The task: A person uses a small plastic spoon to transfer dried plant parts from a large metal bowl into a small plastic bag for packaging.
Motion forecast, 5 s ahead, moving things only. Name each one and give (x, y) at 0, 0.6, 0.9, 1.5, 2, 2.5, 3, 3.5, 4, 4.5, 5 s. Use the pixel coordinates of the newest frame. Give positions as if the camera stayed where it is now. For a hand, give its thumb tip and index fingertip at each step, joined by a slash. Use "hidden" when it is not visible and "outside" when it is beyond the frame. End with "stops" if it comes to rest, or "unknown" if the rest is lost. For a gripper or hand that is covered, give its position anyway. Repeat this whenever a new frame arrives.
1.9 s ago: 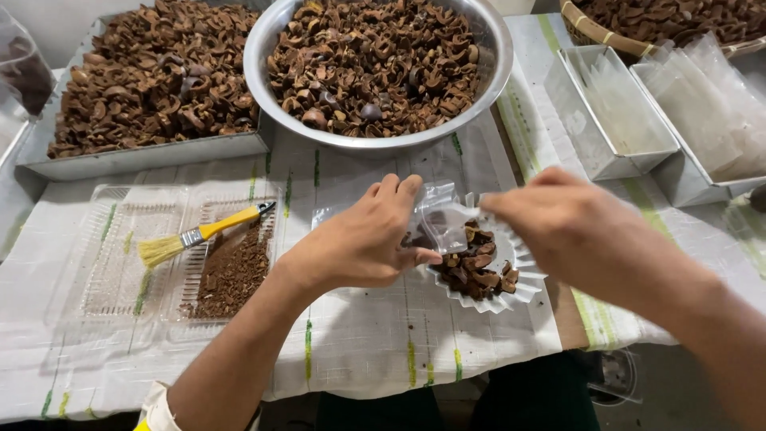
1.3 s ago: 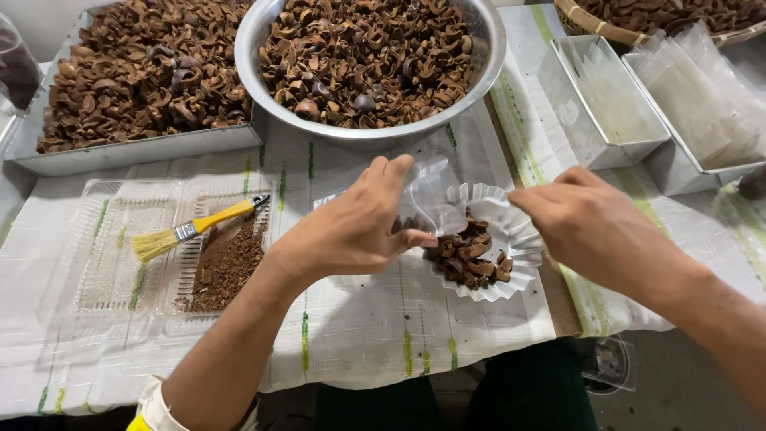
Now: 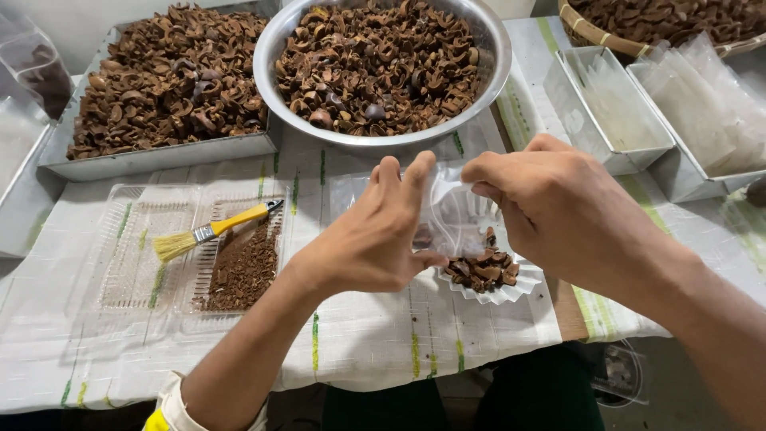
small clear plastic zip bag: (433, 215) (431, 227) (444, 232) (429, 210) (412, 194) (414, 206) (415, 206) (420, 213) (413, 203) (418, 207) (422, 204)
white plastic spoon: (457, 186) (559, 221) (545, 246) (497, 232) (499, 194) (497, 196) (531, 167) (500, 165) (497, 165) (512, 151) (524, 152)
white fluted paper cup: (488, 254) (488, 254) (488, 254) (488, 254) (479, 228) (484, 233) stops
left hand: (437, 262)/(436, 168) (425, 265)/(412, 232) (439, 272)/(426, 238) (434, 251)/(416, 214) (418, 227)/(412, 186) (421, 238)/(413, 187) (421, 242)/(413, 193) (428, 252)/(416, 200) (425, 241)/(413, 187) (432, 245)/(420, 188) (439, 240)/(422, 186)
right hand: (491, 184)/(468, 187) (590, 230)/(578, 232) (563, 257)/(551, 250) (504, 249)/(489, 233) (506, 216)/(488, 219) (502, 188)/(489, 185) (539, 152)/(528, 157) (512, 153)/(500, 156) (510, 147)/(499, 155) (534, 126)/(535, 133) (552, 148)/(541, 149)

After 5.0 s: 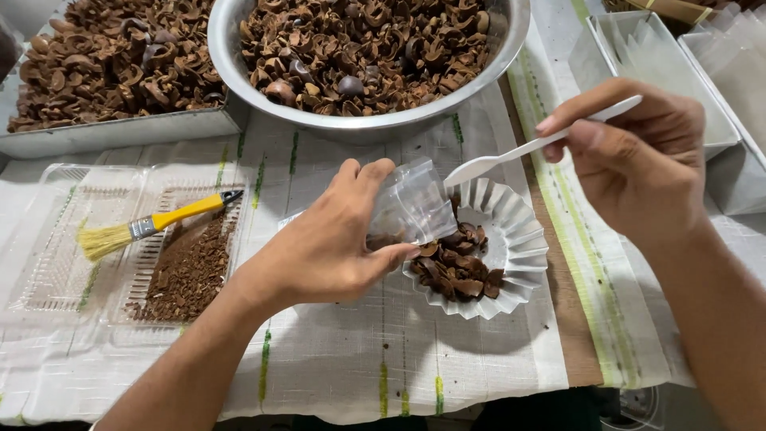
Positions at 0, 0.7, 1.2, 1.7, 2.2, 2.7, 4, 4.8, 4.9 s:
small clear plastic zip bag: (399, 208) (399, 209) (399, 209) (398, 206) (395, 203) (397, 211) (383, 190) (404, 229) (405, 230)
white plastic spoon: (535, 145) (527, 177) (489, 185) (487, 190) (496, 185) (515, 148) (484, 197) (497, 193) (483, 201)
left hand: (417, 257)/(402, 184) (415, 259)/(400, 182) (416, 259)/(398, 180) (415, 257)/(393, 171) (411, 255)/(393, 174) (412, 261)/(398, 185) (397, 231)/(371, 158) (416, 289)/(408, 200) (417, 287)/(406, 191)
right hand: (576, 141)/(559, 141) (531, 149)/(524, 161) (502, 166)/(494, 176) (496, 169)/(491, 182) (514, 149)/(502, 167) (549, 117)/(535, 128) (532, 192)/(506, 185) (508, 170)/(496, 180) (496, 178)/(485, 188)

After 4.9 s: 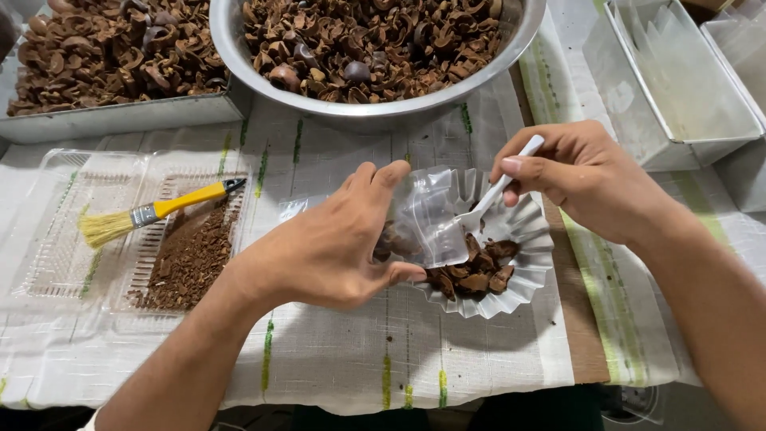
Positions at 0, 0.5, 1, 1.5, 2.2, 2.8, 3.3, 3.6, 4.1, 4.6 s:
small clear plastic zip bag: (413, 220) (402, 202) (403, 199) (411, 204) (416, 198) (418, 195) (374, 165) (396, 197) (403, 191) (404, 189)
white plastic spoon: (494, 193) (488, 190) (510, 181) (494, 162) (520, 239) (508, 251) (549, 178) (528, 224) (539, 218) (558, 189)
left hand: (424, 280)/(414, 181) (417, 257)/(406, 178) (413, 248)/(402, 165) (420, 249)/(410, 174) (437, 248)/(408, 157) (432, 251)/(401, 135) (372, 212)/(358, 141) (401, 245)/(388, 181) (409, 233)/(389, 166) (409, 230)/(389, 162)
right hand: (508, 168)/(496, 179) (502, 160)/(494, 175) (529, 136)/(519, 157) (545, 142)/(521, 144) (475, 248)/(475, 192) (471, 261)/(424, 211) (597, 135)/(546, 176) (552, 208)/(516, 231) (548, 221)/(513, 233) (571, 182)/(540, 191)

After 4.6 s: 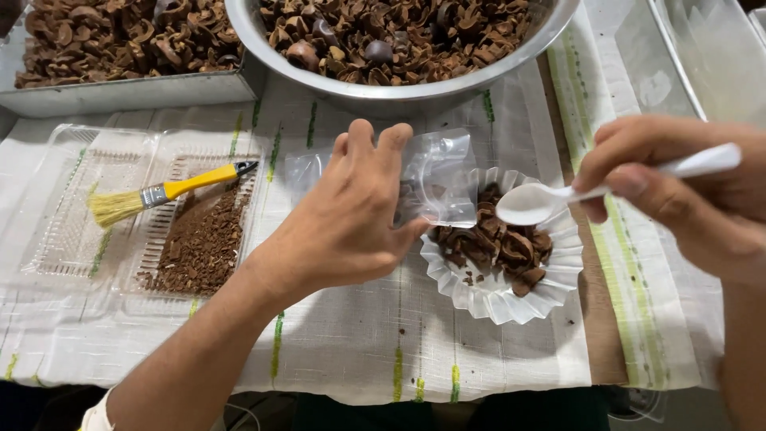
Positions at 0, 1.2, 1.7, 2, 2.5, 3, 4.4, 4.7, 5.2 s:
small clear plastic zip bag: (425, 180) (429, 201) (427, 191) (427, 190) (425, 196) (404, 163) (405, 170) stops
white plastic spoon: (598, 187) (537, 165) (536, 131) (529, 136) (508, 186) (518, 177) (525, 142) (500, 164) (504, 179)
white fluted paper cup: (503, 245) (511, 230) (501, 187) (492, 195) stops
left hand: (427, 223)/(410, 150) (427, 247)/(421, 158) (421, 241)/(417, 151) (422, 238)/(417, 146) (418, 243)/(418, 156) (409, 217)/(391, 130) (408, 225)/(392, 153) stops
right hand: (615, 179)/(577, 188) (561, 168)/(561, 155) (568, 145)/(559, 131) (573, 168)/(549, 126) (533, 205)/(512, 181) (534, 191)/(519, 172) (552, 170)/(547, 137) (525, 184)/(511, 162) (524, 197)/(502, 175)

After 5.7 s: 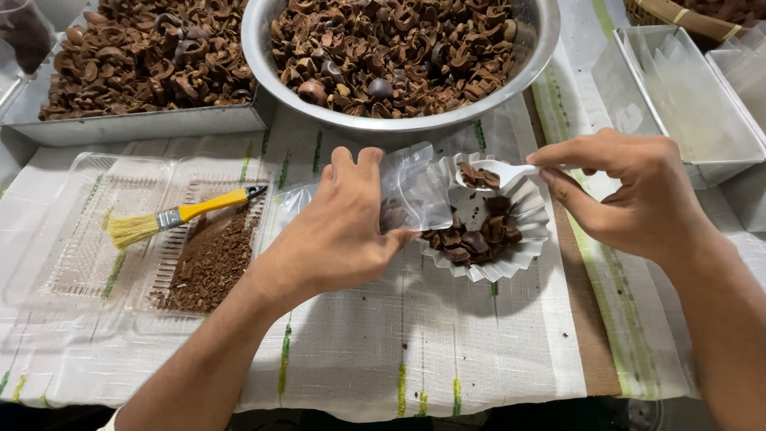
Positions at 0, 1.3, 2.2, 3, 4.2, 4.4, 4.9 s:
small clear plastic zip bag: (405, 192) (414, 202) (408, 195) (408, 205) (402, 196) (405, 197) (416, 208)
white plastic spoon: (522, 171) (496, 216) (486, 186) (491, 193) (488, 169) (472, 170) (541, 191)
left hand: (407, 241)/(390, 180) (422, 251)/(399, 178) (420, 243)/(395, 178) (417, 254)/(396, 169) (418, 243)/(395, 185) (418, 247)/(395, 179) (427, 258)/(402, 184)
right hand: (542, 184)/(532, 162) (518, 237)/(495, 214) (516, 205)/(494, 179) (521, 206)/(494, 186) (518, 181)/(501, 165) (515, 177)/(496, 164) (573, 192)/(558, 192)

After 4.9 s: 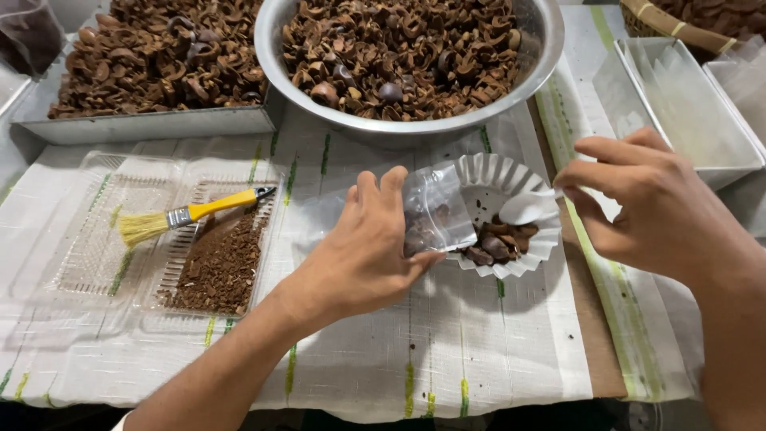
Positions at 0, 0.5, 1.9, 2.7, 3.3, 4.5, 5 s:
white plastic spoon: (548, 196) (515, 214) (497, 186) (573, 209) (573, 216) (541, 208) (466, 178)
right hand: (579, 198)/(566, 198) (533, 228)/(509, 215) (535, 203)/(520, 182) (616, 191)/(620, 221) (593, 203)/(609, 215) (561, 215)/(533, 201) (509, 180)/(493, 175)

